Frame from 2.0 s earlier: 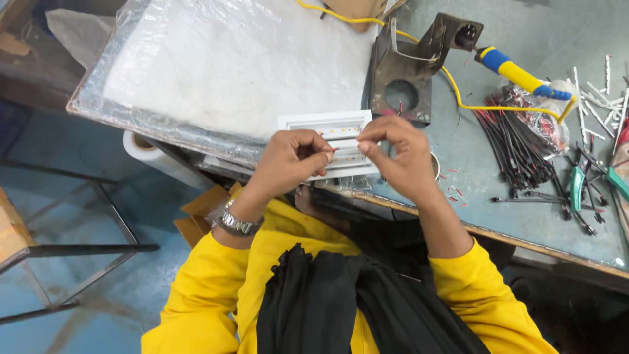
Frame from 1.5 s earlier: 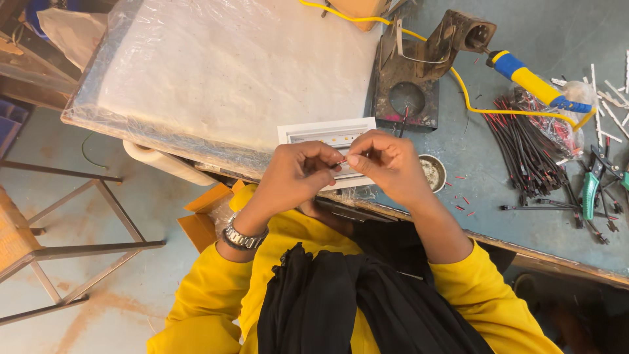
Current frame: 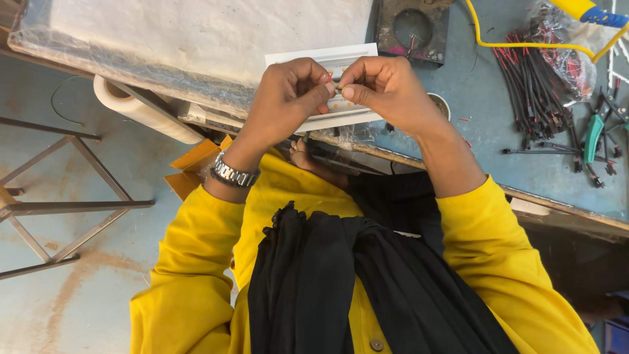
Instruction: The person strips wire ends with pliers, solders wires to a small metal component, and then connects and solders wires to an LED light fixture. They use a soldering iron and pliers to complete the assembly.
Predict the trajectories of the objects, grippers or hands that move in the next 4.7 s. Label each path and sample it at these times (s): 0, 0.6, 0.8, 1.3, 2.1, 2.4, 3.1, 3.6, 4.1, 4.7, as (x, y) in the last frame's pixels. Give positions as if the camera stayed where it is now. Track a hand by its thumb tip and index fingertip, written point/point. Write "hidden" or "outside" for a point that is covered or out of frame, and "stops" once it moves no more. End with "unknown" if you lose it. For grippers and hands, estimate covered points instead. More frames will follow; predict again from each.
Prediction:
small round metal flux tin: (433, 110) (433, 110) (433, 110) (433, 110) (433, 110) (438, 107) (377, 103) (371, 105) (388, 94) (381, 100)
thin red and black wire leads: (335, 86) (338, 91) (338, 84) (336, 93) (332, 107) (341, 105) (348, 112) (349, 118) (352, 110) (359, 117)
left hand: (331, 88)/(328, 88) (332, 94)/(328, 95) (332, 94)/(330, 94) (330, 97)/(331, 96) (330, 110)/(325, 108) (335, 108)/(331, 105) (343, 117)/(336, 114) (344, 121)/(335, 117) (345, 116)/(342, 113) (352, 121)/(350, 117)
right hand: (345, 93)/(343, 86) (342, 94)/(339, 90) (368, 89)/(368, 72) (367, 208)/(358, 198) (409, 143)/(460, 93) (415, 138)/(508, 91) (366, 137)/(430, 82) (360, 137)/(416, 88) (373, 124)/(424, 68) (373, 128)/(437, 79)

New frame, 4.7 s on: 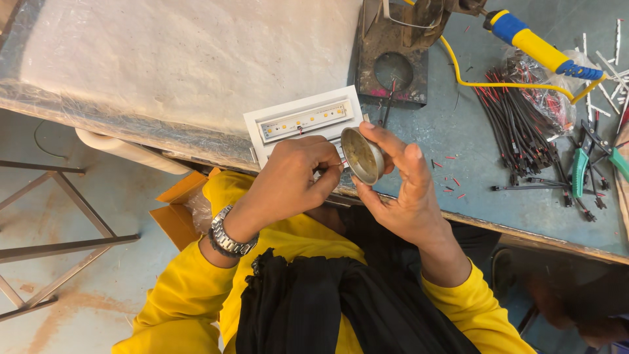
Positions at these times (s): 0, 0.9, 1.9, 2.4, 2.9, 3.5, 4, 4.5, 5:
white LED light fixture: (307, 134) (307, 134) (307, 134) (307, 134) (306, 133) (307, 139) (306, 156) (311, 171) (324, 158)
small round metal flux tin: (362, 155) (363, 154) (400, 146) (438, 141) stops
thin red and black wire leads: (341, 167) (341, 167) (331, 163) (317, 155) (304, 151) (309, 148) (296, 172) (293, 197) (307, 184)
left hand: (334, 172)/(332, 168) (334, 175)/(333, 171) (325, 166)/(325, 161) (314, 161)/(307, 160) (300, 153)/(300, 149) (307, 149)/(302, 149) (293, 173)/(290, 168) (285, 205)/(282, 197) (300, 193)/(299, 186)
right hand: (357, 177)/(416, 143) (356, 176)/(416, 142) (384, 173)/(469, 123) (422, 157)/(480, 123) (344, 175)/(350, 156) (332, 189)/(336, 128) (329, 202)/(342, 152) (329, 218)/(353, 171) (333, 206)/(368, 161)

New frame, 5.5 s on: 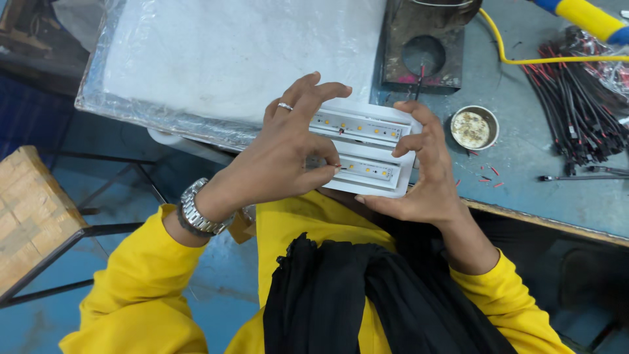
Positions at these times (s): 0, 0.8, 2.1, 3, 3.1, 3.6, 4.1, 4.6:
white LED light fixture: (352, 147) (392, 146) (390, 142) stops
thin red and black wire leads: (339, 167) (384, 162) (374, 160) (382, 158) (380, 158) (376, 161) stops
left hand: (329, 174)/(326, 169) (376, 164)/(368, 164) (368, 158)/(366, 154) (377, 165)/(368, 160) (378, 164)/(368, 158) (371, 167)/(365, 162) (366, 166)/(358, 163) (366, 165)/(356, 162)
right hand: (364, 193)/(400, 147) (399, 191)/(428, 138) (400, 187)/(419, 122) (401, 188)/(424, 116) stops

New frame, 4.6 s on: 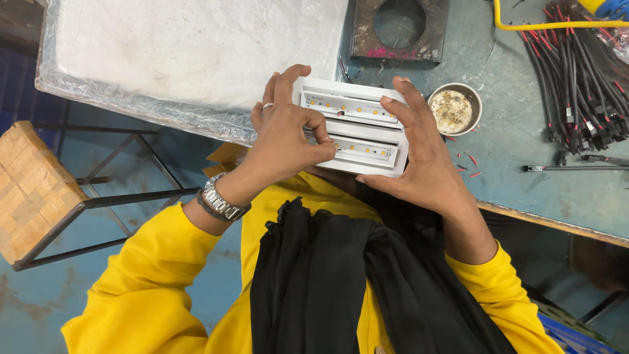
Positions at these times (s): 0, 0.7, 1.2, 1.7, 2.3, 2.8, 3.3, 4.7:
white LED light fixture: (350, 128) (351, 127) (351, 126) (351, 128) (349, 130) (341, 132) (350, 140) (374, 145)
thin red and black wire leads: (336, 147) (335, 146) (335, 145) (335, 146) (333, 150) (322, 155) (330, 159) (349, 164)
left hand: (329, 153)/(318, 149) (330, 153)/(329, 94) (331, 154)/(327, 79) (331, 153)/(328, 76) (326, 159)/(327, 77) (314, 159)/(316, 70) (321, 159)/(328, 79) (342, 165)/(357, 88)
right hand: (362, 179)/(384, 99) (363, 178)/(384, 99) (361, 179)/(384, 99) (362, 179)/(383, 99) (359, 177)/(378, 116) (343, 179)/(367, 120) (349, 189)/(381, 132) (368, 194)/(408, 148)

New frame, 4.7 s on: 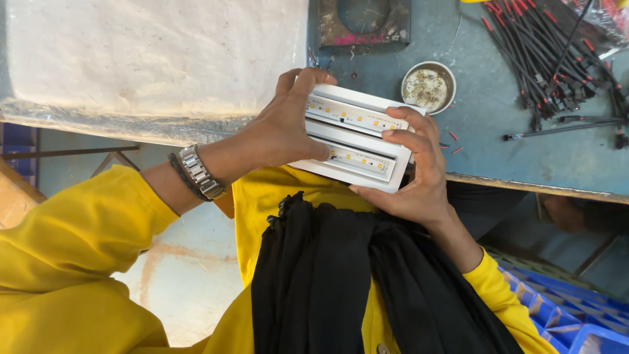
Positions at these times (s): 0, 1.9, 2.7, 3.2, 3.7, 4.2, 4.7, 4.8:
white LED light fixture: (354, 135) (357, 131) (359, 130) (359, 130) (358, 132) (357, 130) (333, 102) (331, 103)
yellow and blue soldering iron: hidden hidden (495, 190) (480, 184) (502, 182) (603, 153) (546, 147) (548, 152)
thin red and black wire leads: (332, 156) (340, 152) (342, 153) (342, 151) (342, 152) (342, 151) (312, 123) (312, 123)
left hand: (325, 158)/(330, 79) (330, 155)/(334, 80) (332, 156)/(334, 79) (332, 155)/(334, 80) (333, 156)/(335, 80) (331, 152)/(332, 77) (310, 140)/(297, 60) (301, 144)/(293, 87)

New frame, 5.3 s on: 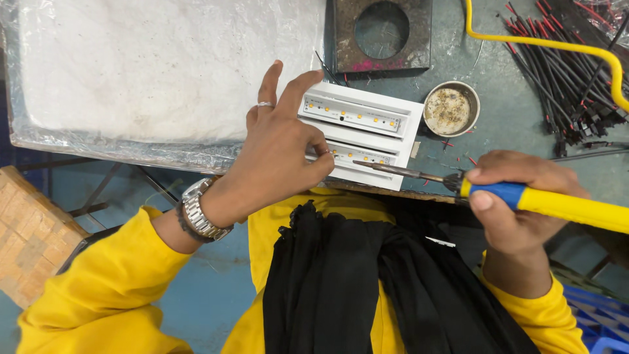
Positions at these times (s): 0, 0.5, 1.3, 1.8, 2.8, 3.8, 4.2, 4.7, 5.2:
yellow and blue soldering iron: (526, 200) (519, 193) (480, 195) (502, 199) (477, 197) (486, 200) (472, 201) (502, 202) (620, 187)
left hand: (324, 160)/(318, 161) (321, 144)/(321, 140) (328, 156)/(327, 148) (322, 154)/(318, 112) (330, 161)/(325, 77) stops
right hand: (480, 189)/(487, 176) (466, 178)/(472, 166) (431, 183)/(437, 170) (452, 185)/(456, 173) (430, 184)/(434, 173) (435, 184)/(439, 174) (424, 187)/(429, 176) (448, 185)/(475, 184) (568, 177)/(564, 159)

